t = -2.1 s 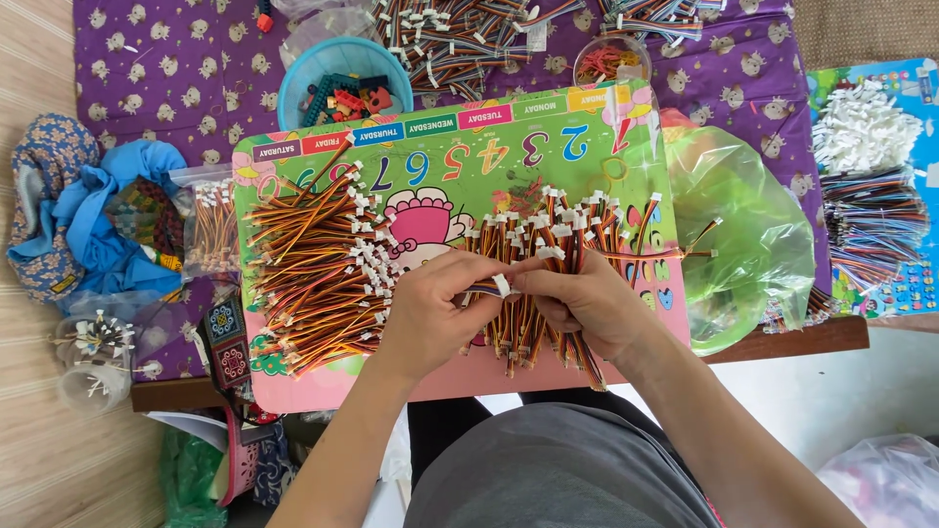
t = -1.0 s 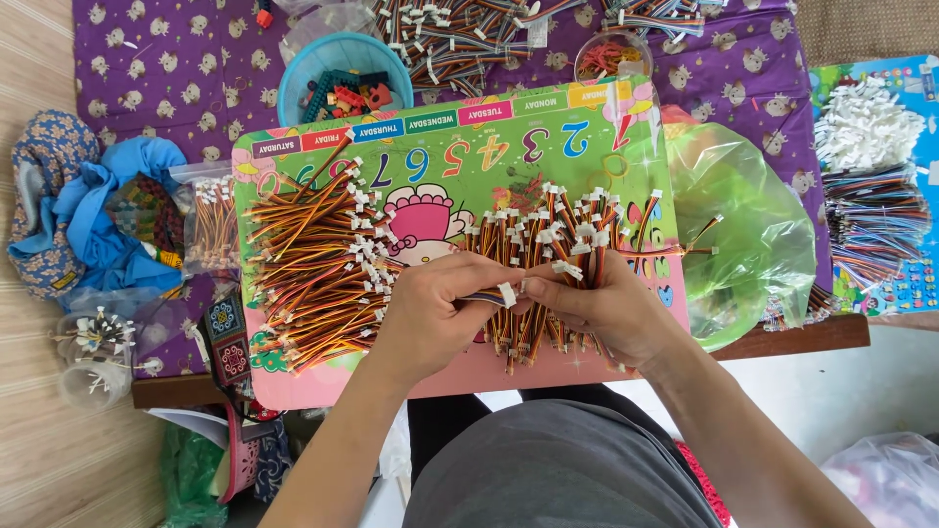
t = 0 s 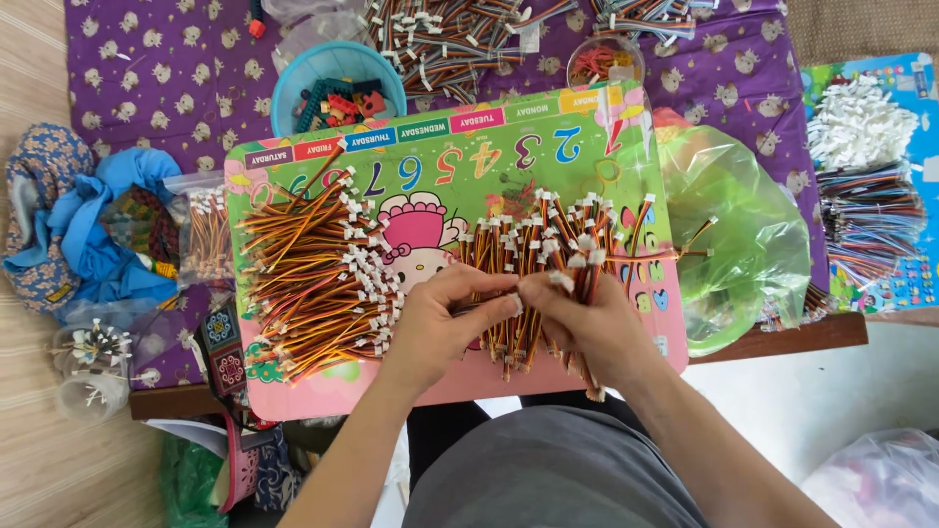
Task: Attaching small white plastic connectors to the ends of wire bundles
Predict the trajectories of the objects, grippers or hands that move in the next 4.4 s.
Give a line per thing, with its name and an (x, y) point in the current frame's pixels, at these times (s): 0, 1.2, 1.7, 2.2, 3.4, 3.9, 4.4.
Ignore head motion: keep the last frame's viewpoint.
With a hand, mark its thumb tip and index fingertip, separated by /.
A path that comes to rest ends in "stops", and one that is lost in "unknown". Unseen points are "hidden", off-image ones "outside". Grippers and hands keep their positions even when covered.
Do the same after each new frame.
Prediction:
bunch of orange-red-black wires with white connectors: (581, 286) (680, 203) (700, 220) (559, 268) (577, 286) (572, 279) (735, 204)
short multicolored ribbon cable with wide white connector: (502, 301) (443, 244) (435, 248) (477, 259) (480, 299) (500, 292) (429, 257)
left hand: (517, 307)/(514, 280) (440, 253)/(436, 248) (433, 254)/(432, 246) (488, 264)/(492, 257) (515, 317)/(513, 270) (508, 295)/(508, 274) (437, 258)/(435, 255)
right hand: (517, 297)/(515, 309) (675, 222)/(682, 199) (632, 219)/(651, 238) (494, 258)/(499, 254) (513, 278)/(518, 284) (513, 287)/(516, 293) (704, 160)/(704, 170)

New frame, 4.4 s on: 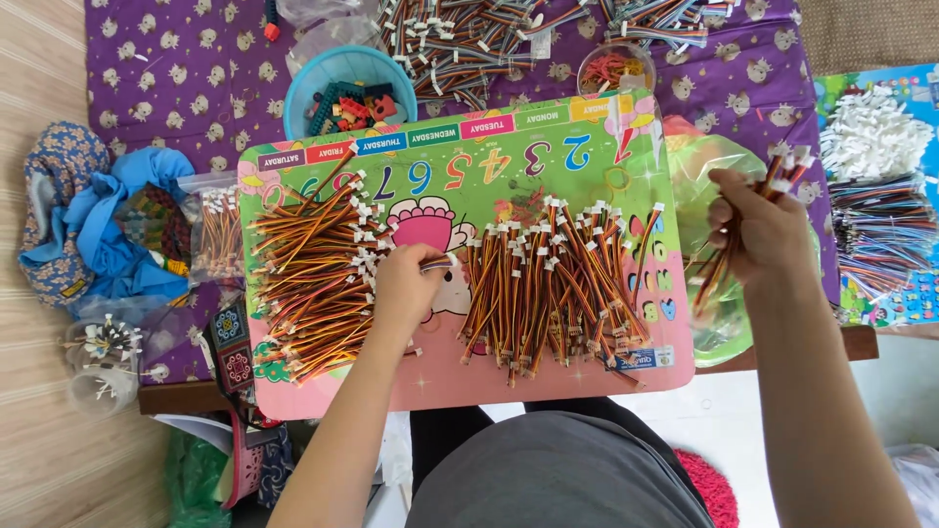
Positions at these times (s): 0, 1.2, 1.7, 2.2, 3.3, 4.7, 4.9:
bunch of orange-red-black wires with white connectors: (748, 217) (557, 274) (580, 298) (582, 307) (601, 283) (642, 351) (657, 364)
short multicolored ribbon cable with wide white connector: (440, 263) (496, 304) (499, 292) (502, 301) (503, 276) (547, 355) (554, 363)
left hand: (447, 264)/(446, 261) (496, 306)/(511, 278) (506, 295)/(517, 281) (506, 302)/(517, 288) (514, 287)/(518, 278) (552, 358)/(568, 337) (567, 363)/(582, 342)
right hand: (718, 173)/(718, 183) (521, 305)/(531, 301) (524, 294)/(525, 289) (525, 300)/(526, 291) (550, 280)/(553, 287) (577, 348)/(574, 343) (584, 353)/(580, 353)

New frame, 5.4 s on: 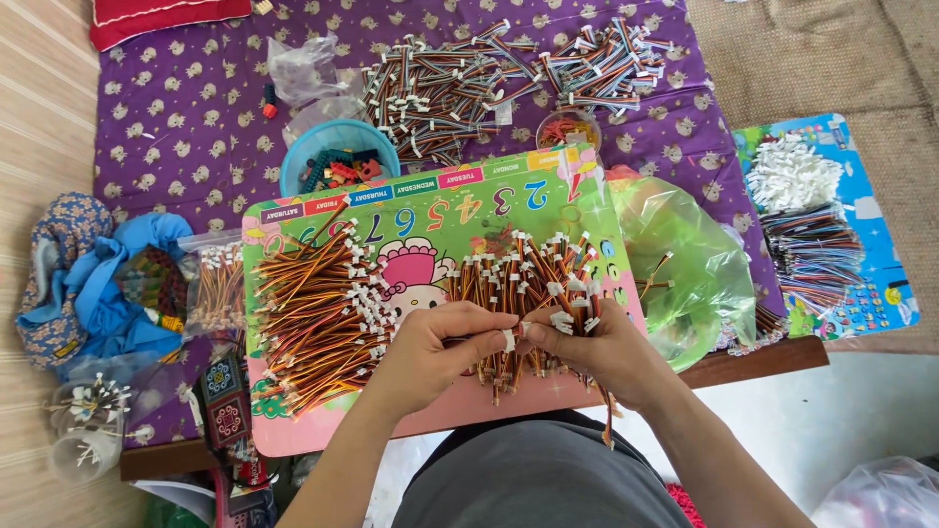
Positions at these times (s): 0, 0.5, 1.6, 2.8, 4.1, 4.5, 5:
bunch of orange-red-black wires with white connectors: (581, 330) (554, 320) (598, 271) (573, 304) (615, 290) (644, 274) (590, 238)
short multicolored ribbon cable with wide white connector: (499, 340) (489, 329) (445, 287) (482, 302) (423, 267) (440, 284) (418, 270)
left hand: (504, 340)/(514, 318) (500, 332)/(498, 318) (461, 298)/(453, 292) (502, 309)/(507, 284) (451, 278)/(440, 251) (439, 290)/(442, 280) (437, 274)/(430, 268)
right hand: (520, 330)/(511, 326) (503, 329)/(502, 335) (552, 284)/(567, 277) (516, 294)/(512, 302) (592, 254)/(584, 268) (614, 234)/(627, 247) (562, 248)/(569, 252)

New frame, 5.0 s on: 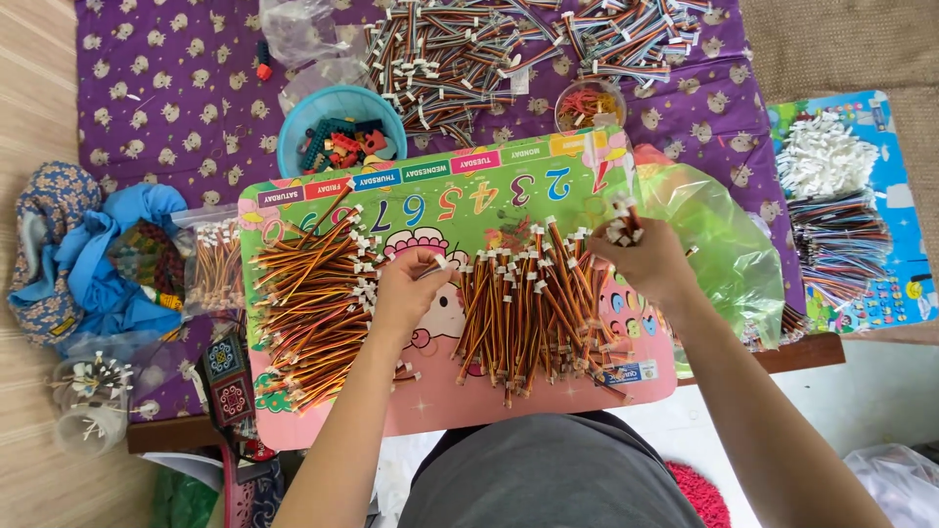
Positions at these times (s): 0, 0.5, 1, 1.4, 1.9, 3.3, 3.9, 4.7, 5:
bunch of orange-red-black wires with white connectors: (624, 242) (641, 277) (626, 314) (620, 322) (629, 320) (614, 322) (591, 277) (614, 273) (639, 286)
short multicolored ribbon cable with wide white connector: (433, 267) (481, 277) (537, 326) (530, 337) (518, 321) (539, 314) (448, 292) (447, 269) (457, 268)
left hand: (453, 272)/(446, 265) (516, 288)/(513, 255) (538, 313)/(553, 301) (537, 325)/(554, 313) (537, 327)/(550, 299) (541, 315)/(545, 294) (450, 295)/(452, 289) (454, 282)/(461, 275) (485, 280)/(489, 262)
right hand: (592, 252)/(598, 255) (582, 279)/(587, 263) (561, 307)/(558, 302) (552, 310)/(544, 305) (567, 308)/(560, 301) (555, 312)/(545, 310) (563, 281)/(571, 283) (590, 277)/(586, 251) (581, 280)/(583, 271)

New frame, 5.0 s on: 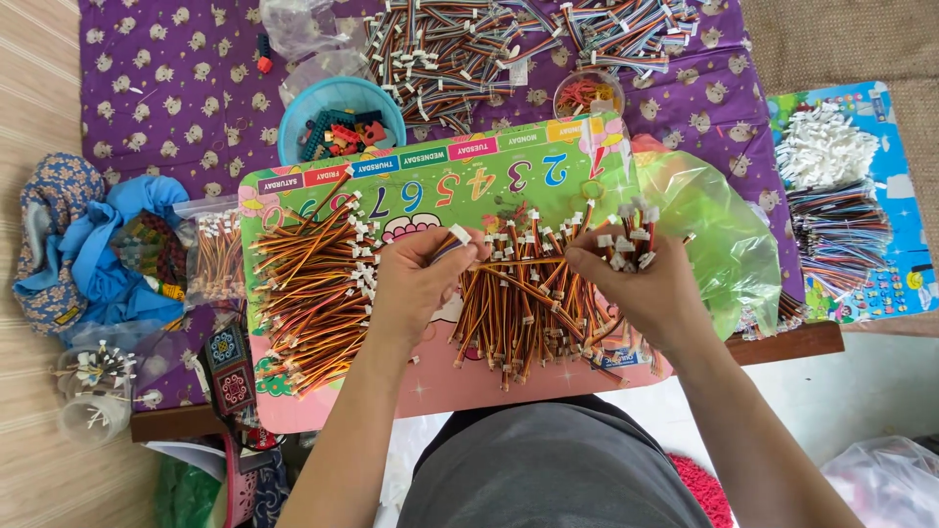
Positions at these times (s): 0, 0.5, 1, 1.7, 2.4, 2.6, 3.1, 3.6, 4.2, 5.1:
bunch of orange-red-black wires with white connectors: (628, 257) (614, 280) (613, 304) (610, 296) (631, 254) (541, 220) (515, 258) (543, 214) (573, 255) (578, 265)
short multicolored ribbon cable with wide white connector: (449, 243) (526, 309) (522, 316) (528, 300) (430, 270) (445, 284) (440, 282) (450, 251) (490, 277) (510, 276)
left hand: (476, 255)/(481, 237) (545, 290)/(548, 274) (542, 297)/(553, 285) (531, 303)/(538, 279) (442, 278)/(438, 271) (451, 286)/(451, 282) (445, 291)/(434, 288) (480, 256)/(476, 237) (495, 273)/(507, 253) (514, 280)/(519, 257)
right hand: (570, 253)/(573, 245) (553, 286)/(558, 255) (548, 291)/(541, 294) (546, 291)/(546, 288) (610, 210)/(619, 218) (503, 237)/(524, 227) (473, 267)/(466, 262) (503, 245)/(508, 228) (511, 268)/(511, 266) (515, 271)/(516, 280)

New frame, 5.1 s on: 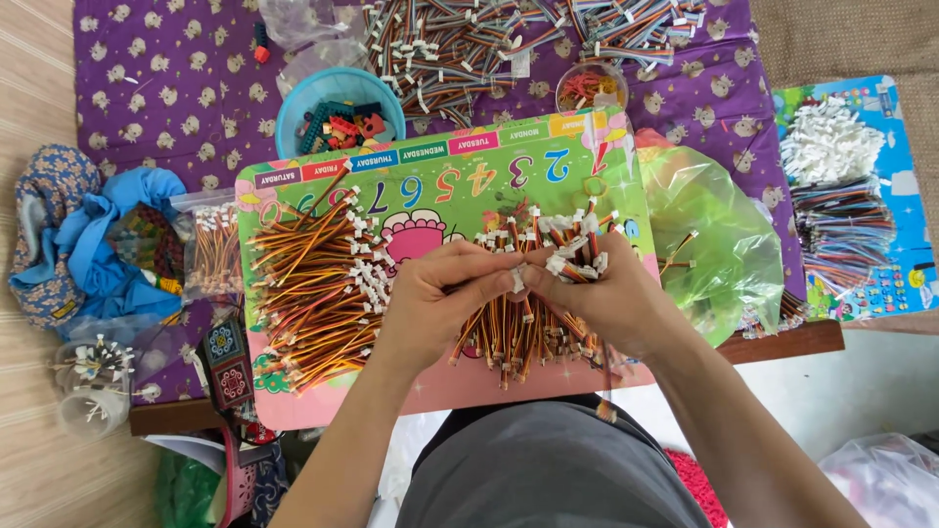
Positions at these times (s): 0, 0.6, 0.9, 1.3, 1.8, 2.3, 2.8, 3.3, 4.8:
bunch of orange-red-black wires with white connectors: (578, 267) (621, 251) (526, 258) (511, 216) (517, 194) (578, 242) (578, 279) (571, 285) (694, 236)
short multicolored ribbon cable with wide white connector: (509, 279) (453, 280) (450, 284) (440, 285) (423, 268) (453, 260) (498, 293) (482, 297) (449, 286)
left hand: (513, 282)/(518, 259) (456, 290)/(456, 280) (452, 290)/(452, 279) (439, 286)/(439, 280) (440, 279)/(440, 272) (482, 271)/(480, 252) (504, 277)/(518, 261) (507, 285)/(514, 272) (456, 294)/(455, 284)
right hand: (515, 273)/(515, 282) (588, 230)/(611, 222) (512, 273)/(532, 258) (517, 232)/(518, 221) (503, 224)/(516, 216) (530, 255)/(538, 263) (524, 265)/(523, 268) (522, 273)/(517, 283) (673, 183)/(688, 202)

